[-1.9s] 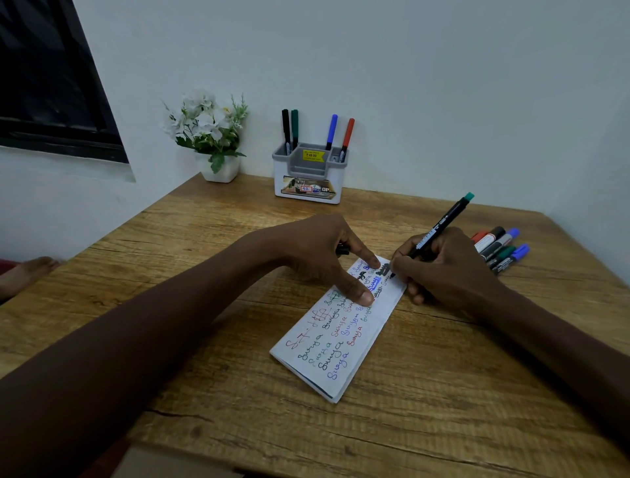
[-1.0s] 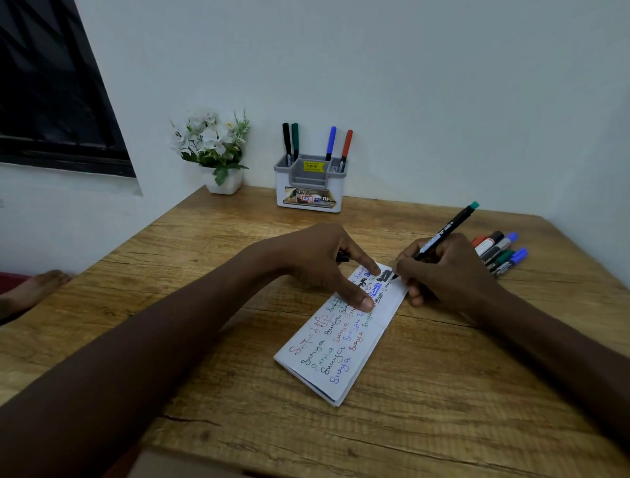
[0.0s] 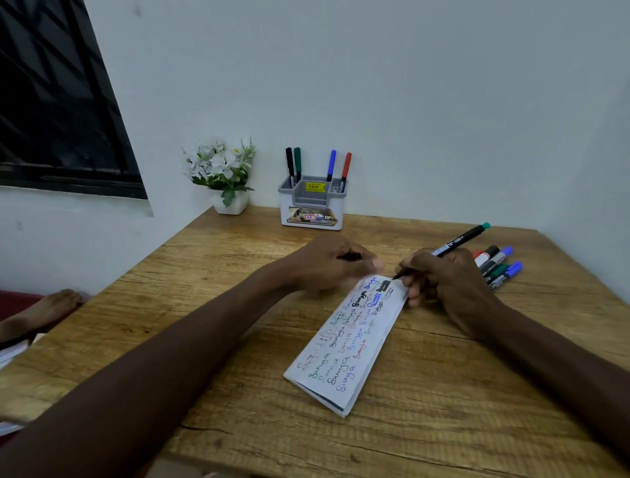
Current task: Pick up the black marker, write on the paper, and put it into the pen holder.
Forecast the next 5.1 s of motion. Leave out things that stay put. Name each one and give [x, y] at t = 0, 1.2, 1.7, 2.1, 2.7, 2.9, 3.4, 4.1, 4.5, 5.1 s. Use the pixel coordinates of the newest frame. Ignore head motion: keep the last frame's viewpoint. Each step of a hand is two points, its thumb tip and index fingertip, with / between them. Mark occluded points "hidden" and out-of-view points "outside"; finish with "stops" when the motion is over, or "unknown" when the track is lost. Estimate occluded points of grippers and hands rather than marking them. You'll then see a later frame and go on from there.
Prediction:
black marker: [444, 249] [431, 247] [419, 250] [398, 266] [396, 245] [389, 240] [281, 157] [286, 168] [289, 166] [294, 163]
left hand: [383, 263]/[379, 265] [373, 264]/[377, 258] [366, 249]/[368, 250] [373, 271]/[374, 261] [388, 247]/[385, 233] [376, 233]/[378, 231] [278, 160]/[274, 154] [293, 173]/[284, 175] [293, 171]/[283, 172] [291, 168]/[287, 174]
right hand: [410, 258]/[399, 275] [418, 246]/[415, 245] [425, 245]/[413, 247] [401, 268]/[395, 265] [411, 241]/[395, 250] [407, 242]/[388, 250] [389, 269]/[385, 265] [388, 272]/[385, 267] stops

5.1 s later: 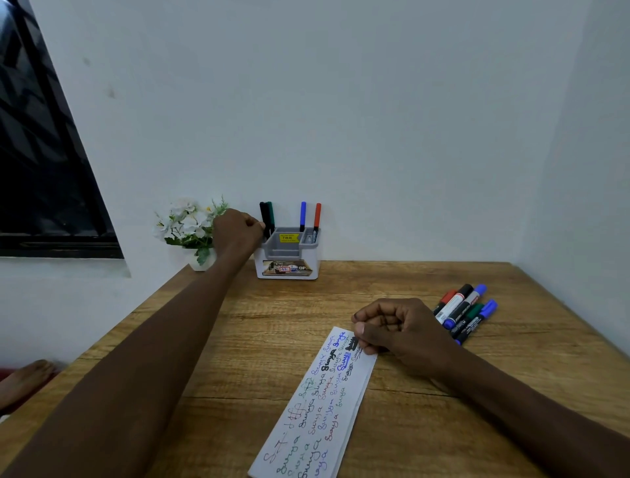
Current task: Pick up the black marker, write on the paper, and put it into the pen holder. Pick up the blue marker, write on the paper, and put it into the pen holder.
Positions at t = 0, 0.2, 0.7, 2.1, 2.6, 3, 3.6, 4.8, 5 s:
blue marker: [476, 321] [476, 321] [476, 321] [485, 296] [378, 297] [394, 314] [403, 313] [362, 357] [361, 359]
left hand: [262, 223]/[259, 228] [276, 227]/[273, 230] [392, 283]/[387, 282] [487, 294]/[465, 296] [367, 299]/[369, 298] [374, 313]/[371, 330] [351, 332]/[328, 350] [307, 387]/[327, 340] [307, 384]/[326, 339]
right hand: [357, 329]/[356, 322] [359, 327]/[356, 321] [361, 328]/[361, 324] [364, 338]/[368, 319] [384, 284]/[384, 314] [402, 269]/[403, 325] [381, 295]/[367, 326] [328, 398]/[333, 399] [328, 401]/[332, 401]

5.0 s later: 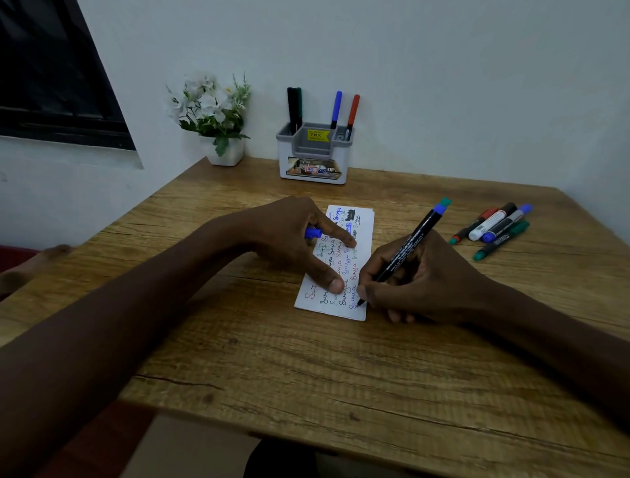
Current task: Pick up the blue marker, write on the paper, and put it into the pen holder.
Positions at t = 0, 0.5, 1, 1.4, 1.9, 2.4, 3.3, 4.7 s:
blue marker: [407, 250] [407, 247] [405, 243] [406, 240] [407, 238] [407, 237] [418, 226] [386, 232]
left hand: [340, 274]/[358, 238] [339, 273]/[357, 237] [338, 274]/[357, 237] [337, 273]/[357, 238] [336, 274]/[355, 237] [337, 274]/[356, 239] [340, 276]/[355, 241] [361, 234]/[371, 232]
right hand: [363, 289]/[366, 290] [365, 285]/[367, 286] [364, 281]/[368, 283] [364, 277]/[369, 279] [365, 276]/[370, 278] [367, 269]/[372, 272] [373, 258]/[375, 261] [388, 237]/[384, 237]

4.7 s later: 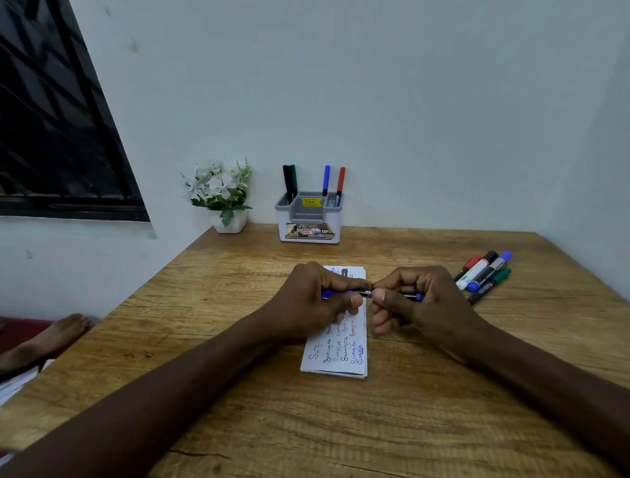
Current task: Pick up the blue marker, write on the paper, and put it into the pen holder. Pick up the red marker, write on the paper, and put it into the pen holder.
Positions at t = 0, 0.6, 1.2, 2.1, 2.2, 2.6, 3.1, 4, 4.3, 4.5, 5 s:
blue marker: [371, 294] [374, 268] [299, 174] [315, 182] [315, 181] [297, 183] stops
red marker: [466, 268] [466, 268] [466, 268] [466, 268] [466, 268] [466, 268] [466, 268] [437, 240] [407, 235] [407, 259] [420, 278]
left hand: [353, 293]/[363, 290] [352, 262]/[350, 250] [302, 169]/[296, 168] [323, 170]/[313, 177] [324, 173]/[314, 178] [358, 196]/[352, 183] [466, 257]/[459, 255] [454, 234]/[451, 233] [405, 236]/[406, 233] [393, 271]/[396, 273] [396, 276]/[395, 296]
right hand: [377, 296]/[373, 295] [379, 279]/[378, 263] [372, 292]/[375, 272] [371, 294]/[372, 280] [372, 294]/[372, 280] [369, 296]/[371, 281] [374, 296]/[372, 290] [377, 293]/[374, 286] [387, 263]/[386, 273] [410, 241]/[403, 283] [397, 246]/[406, 306]

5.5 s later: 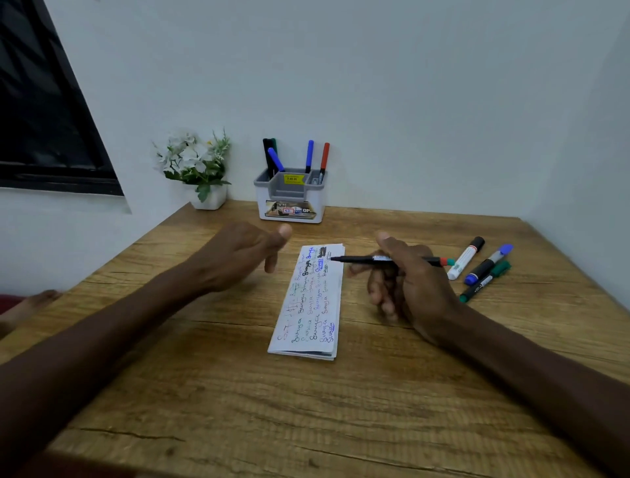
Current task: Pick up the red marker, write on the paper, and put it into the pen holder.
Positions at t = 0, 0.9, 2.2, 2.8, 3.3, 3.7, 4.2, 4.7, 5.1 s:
red marker: [393, 260] [370, 271] [364, 269] [362, 266] [363, 264] [365, 262] [364, 263] [367, 263] [381, 257]
folded paper with writing: [311, 300] [308, 311] stops
left hand: [298, 237]/[277, 272] [323, 311]/[335, 284] [318, 304]/[333, 281] [318, 306]/[332, 281] [318, 305]/[332, 281] [318, 305]/[332, 281] [318, 306]/[332, 281] [317, 305]/[331, 281] [297, 253]/[314, 271]
right hand: [378, 236]/[353, 269] [339, 307]/[336, 307] [330, 307]/[333, 311] [331, 301]/[334, 307] [332, 299]/[335, 304] [334, 299]/[336, 304] [334, 301]/[337, 307] [335, 296]/[338, 301] [339, 272]/[353, 271]

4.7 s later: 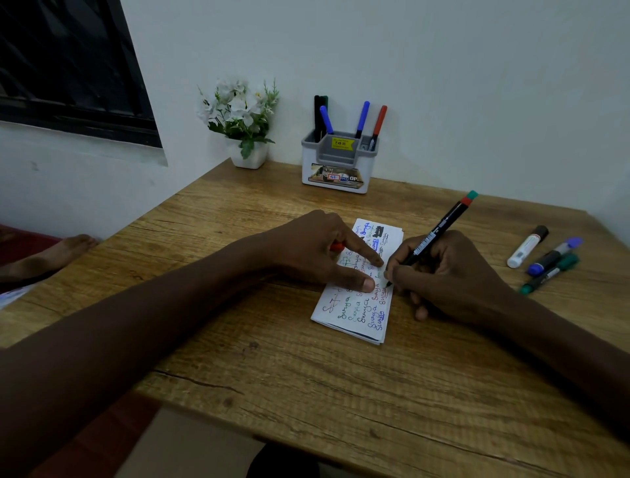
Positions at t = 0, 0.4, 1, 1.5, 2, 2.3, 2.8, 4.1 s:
red marker: [433, 238] [455, 232] [434, 235] [394, 254] [402, 225] [369, 142] [361, 114] [383, 122]
left hand: [371, 277]/[384, 254] [355, 219]/[369, 241] [366, 249]/[373, 237] [364, 254]/[376, 237] [360, 215]/[357, 207] [335, 130]/[334, 123] [350, 99]/[344, 85] [374, 130]/[374, 111]
right hand: [391, 269]/[393, 275] [404, 244]/[416, 245] [433, 232]/[434, 233] [397, 257]/[397, 260] [410, 233]/[405, 224] [408, 238]/[416, 211] [402, 245]/[402, 226] [400, 248]/[399, 231]

